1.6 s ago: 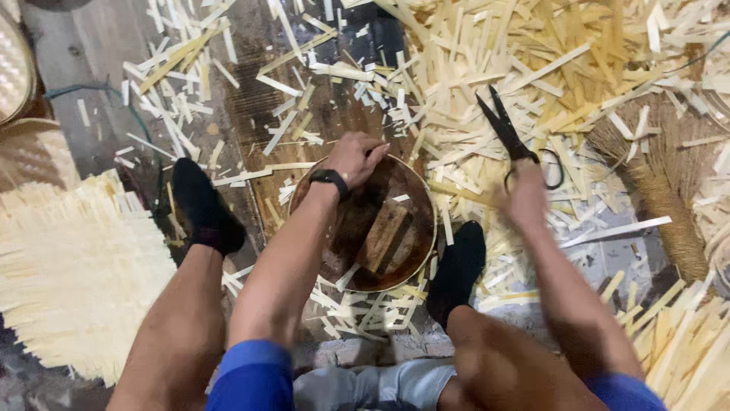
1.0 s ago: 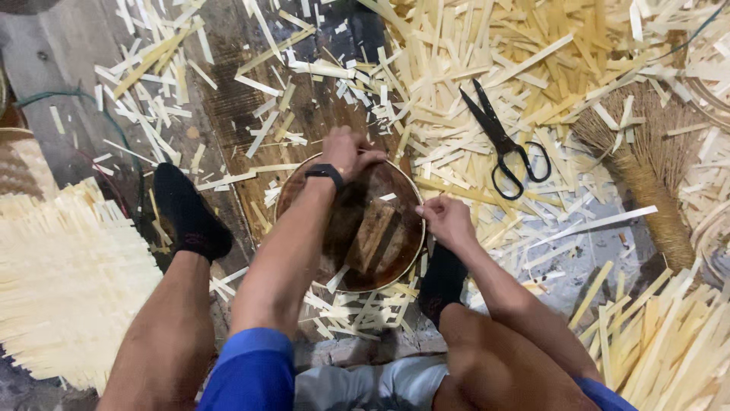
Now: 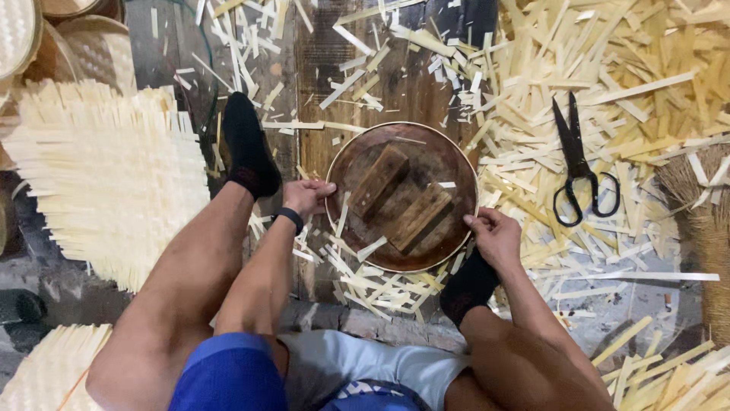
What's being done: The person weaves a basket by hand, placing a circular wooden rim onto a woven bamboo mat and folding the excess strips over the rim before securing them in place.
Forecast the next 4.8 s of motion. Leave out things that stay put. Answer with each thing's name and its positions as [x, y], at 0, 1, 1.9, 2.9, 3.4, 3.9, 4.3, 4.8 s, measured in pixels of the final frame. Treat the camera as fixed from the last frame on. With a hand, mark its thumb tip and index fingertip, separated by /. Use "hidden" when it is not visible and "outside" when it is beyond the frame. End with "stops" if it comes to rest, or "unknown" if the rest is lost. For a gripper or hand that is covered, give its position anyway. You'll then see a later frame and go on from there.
round wooden mold: [401, 196] [406, 179] [415, 180] [534, 207] [398, 171] [398, 171] [398, 171] hidden
round woven bamboo tray: [401, 198] [407, 178] [379, 139] outside stops
woven bamboo mat: [112, 180] [112, 180] [112, 180] [112, 180] [112, 180] [109, 217] [37, 145] [416, 139]
left hand: [332, 189]/[329, 189] [336, 194]/[338, 203] [331, 198]/[331, 175] [388, 96]/[407, 117] [342, 134]/[329, 128] [220, 237]/[150, 220] [19, 242]/[23, 228] [390, 255]/[403, 235]
right hand: [468, 220]/[475, 216] [439, 205]/[457, 182] [432, 175]/[451, 146] [582, 226]/[571, 194] [469, 183]/[460, 175] [456, 227]/[454, 231] [474, 210]/[466, 213] [526, 190]/[514, 184]

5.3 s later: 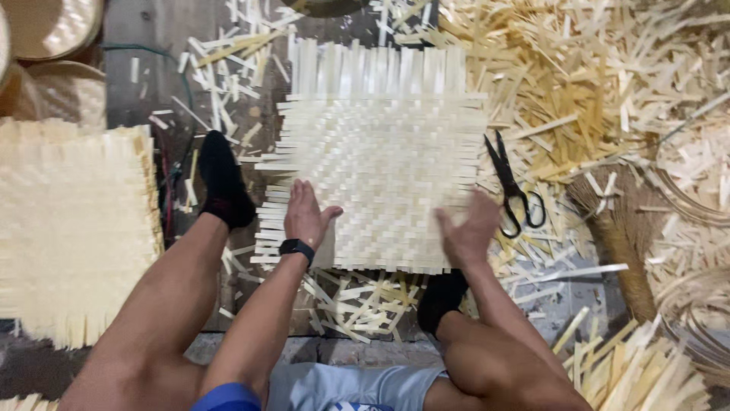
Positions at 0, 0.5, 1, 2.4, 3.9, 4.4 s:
woven bamboo mat: [382, 166] [378, 163] [377, 168] [378, 147] [374, 141] [374, 141]
bamboo rim hoop: hidden hidden hidden outside [499, 41] [395, 178]
bunch of bamboo hoops: hidden hidden hidden outside [707, 196] [707, 196]
left hand: [341, 210]/[304, 182] [355, 232]/[351, 196] [357, 262]/[382, 212] [356, 251]/[373, 205] [460, 127]/[483, 133] [259, 115]/[271, 153]
right hand: [442, 214]/[473, 192] [429, 214]/[451, 187] [426, 213]/[449, 188] outside [476, 210]/[498, 174] [517, 59]/[502, 104]

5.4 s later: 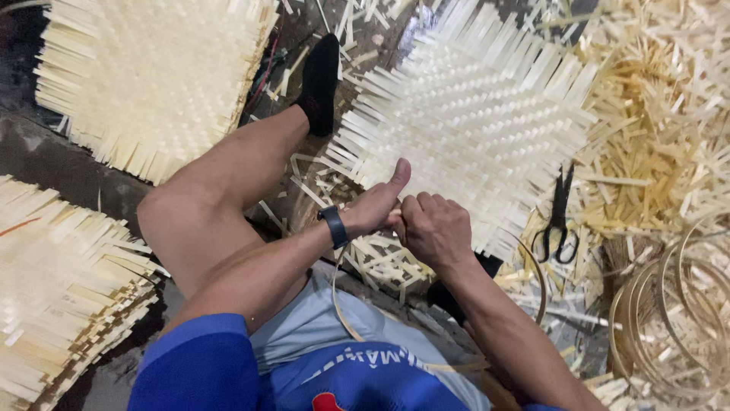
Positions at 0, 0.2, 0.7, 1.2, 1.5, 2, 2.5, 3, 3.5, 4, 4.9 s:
bamboo rim hoop: [439, 291] [443, 280] [514, 265] [531, 257] [551, 293] [549, 272] [546, 258] [545, 210] [568, 162] [527, 150] [470, 149]
left hand: [402, 160]/[390, 210] [405, 160]/[387, 211] [482, 169]/[457, 197] [500, 169]/[485, 199] [529, 175]/[501, 204] [525, 157]/[498, 191] [508, 154]/[489, 188] [489, 129]/[496, 151] [453, 114]/[477, 135] [414, 97]/[418, 121] [403, 127]/[393, 130]
right hand: [387, 212]/[411, 211] [403, 201]/[428, 189] [488, 189]/[538, 195] [518, 196]/[564, 204] [516, 195]/[569, 213] [546, 171]/[583, 211] [596, 161]/[604, 203] [679, 210]/[633, 216] [648, 221]/[622, 214] [654, 196]/[616, 187] [531, 184]/[542, 172]

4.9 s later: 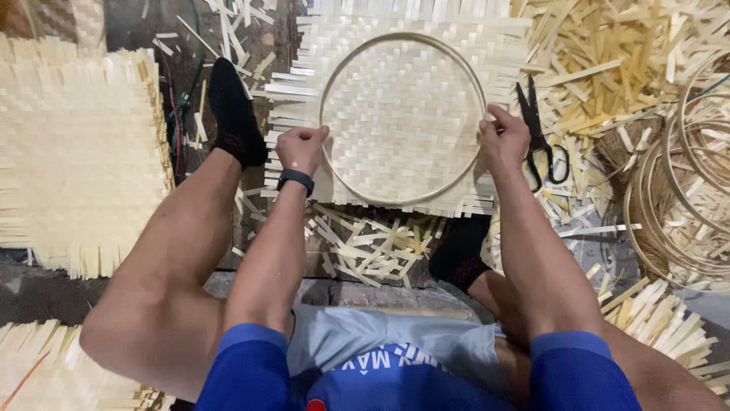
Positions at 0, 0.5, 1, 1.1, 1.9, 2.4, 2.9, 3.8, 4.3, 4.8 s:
woven bamboo mat: [401, 108] [401, 108] [401, 108] [401, 108] [401, 108] [401, 108] [396, 97] [398, 120] stops
bamboo rim hoop: [403, 119] [396, 117] [397, 121] [399, 120] [404, 126] [402, 120] [396, 123] [396, 132] stops
left hand: [323, 129]/[316, 136] [317, 129]/[309, 126] [321, 134]/[315, 134] [323, 136]/[317, 137] [331, 142]/[323, 141] [330, 131]/[318, 126] [388, 50]/[386, 49] [396, 46]/[385, 65] [356, 57]/[347, 77] [334, 70]/[330, 99]
right hand: [483, 124]/[490, 106] [474, 136]/[478, 120] [471, 138]/[480, 120] [472, 136]/[479, 120] [478, 139]/[480, 136] [469, 143]/[479, 131] [361, 203]/[357, 165] [454, 79]/[450, 97] [464, 76]/[458, 87] [473, 83]/[465, 105]

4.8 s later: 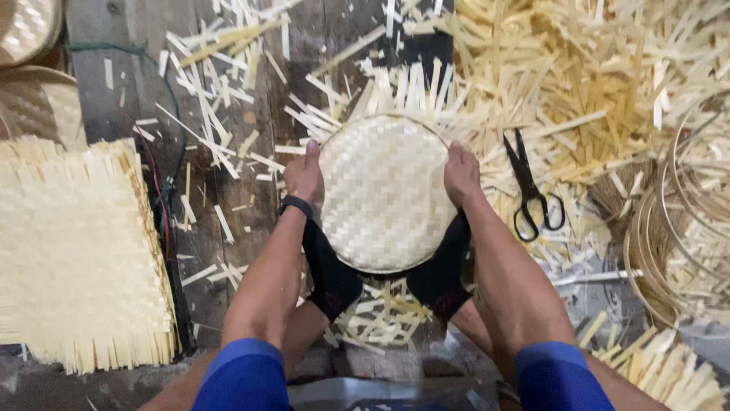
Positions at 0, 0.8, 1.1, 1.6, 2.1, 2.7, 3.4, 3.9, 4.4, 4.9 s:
black scissors: [529, 191] [529, 191] [529, 191] [529, 191] [529, 191] [529, 191] [512, 192] [474, 200] [474, 188] [515, 202]
round wooden mold: hidden hidden hidden [373, 136] [394, 191] [390, 200] [380, 188] [376, 189] [378, 189] [378, 184]
woven bamboo mat: [382, 192] [384, 187] [370, 184] [408, 177] [403, 223] [392, 221] [374, 206] [366, 195] [367, 194] [372, 190]
left hand: [312, 143]/[312, 166] [275, 179]/[282, 192] [285, 160]/[294, 168] [229, 107]/[264, 105] [379, 127]/[363, 94] [439, 160]/[426, 123] [413, 227]/[422, 174] [399, 238]/[420, 193] [405, 241]/[418, 198] [307, 150]/[301, 141]
right hand: [455, 143]/[450, 160] [553, 214]/[560, 216] [443, 185]/[443, 192] [506, 147]/[502, 150] [460, 188]/[470, 183] [454, 192]/[470, 181] [510, 228]/[529, 212] [474, 223]/[499, 230] [485, 206]/[499, 207] [504, 222]/[524, 229]

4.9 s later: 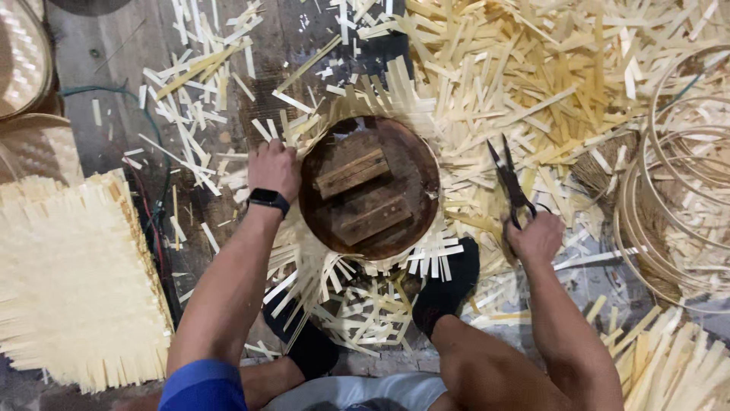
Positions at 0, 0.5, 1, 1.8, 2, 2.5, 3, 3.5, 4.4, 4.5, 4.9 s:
black scissors: [516, 195] [513, 205] [510, 207] stops
bunch of long bamboo strips: [306, 148] [304, 83] [345, 122] [267, 170] [285, 200] [239, 215] [289, 200] [270, 178] [161, 175] [175, 189] [345, 214]
left hand: [297, 162]/[293, 156] [266, 116]/[267, 121] [293, 180]/[276, 179] [273, 242]/[274, 256] [300, 271]/[298, 280] [269, 256]/[267, 257] [296, 260]/[292, 271] [270, 251]/[259, 259] [268, 250]/[263, 252] [292, 271]/[275, 273] [308, 293]/[297, 277]
right hand: [507, 216]/[531, 223] [501, 235]/[534, 225] [499, 236]/[531, 226] [481, 232]/[496, 222] [479, 233]/[486, 229] [480, 234]/[483, 231] stops

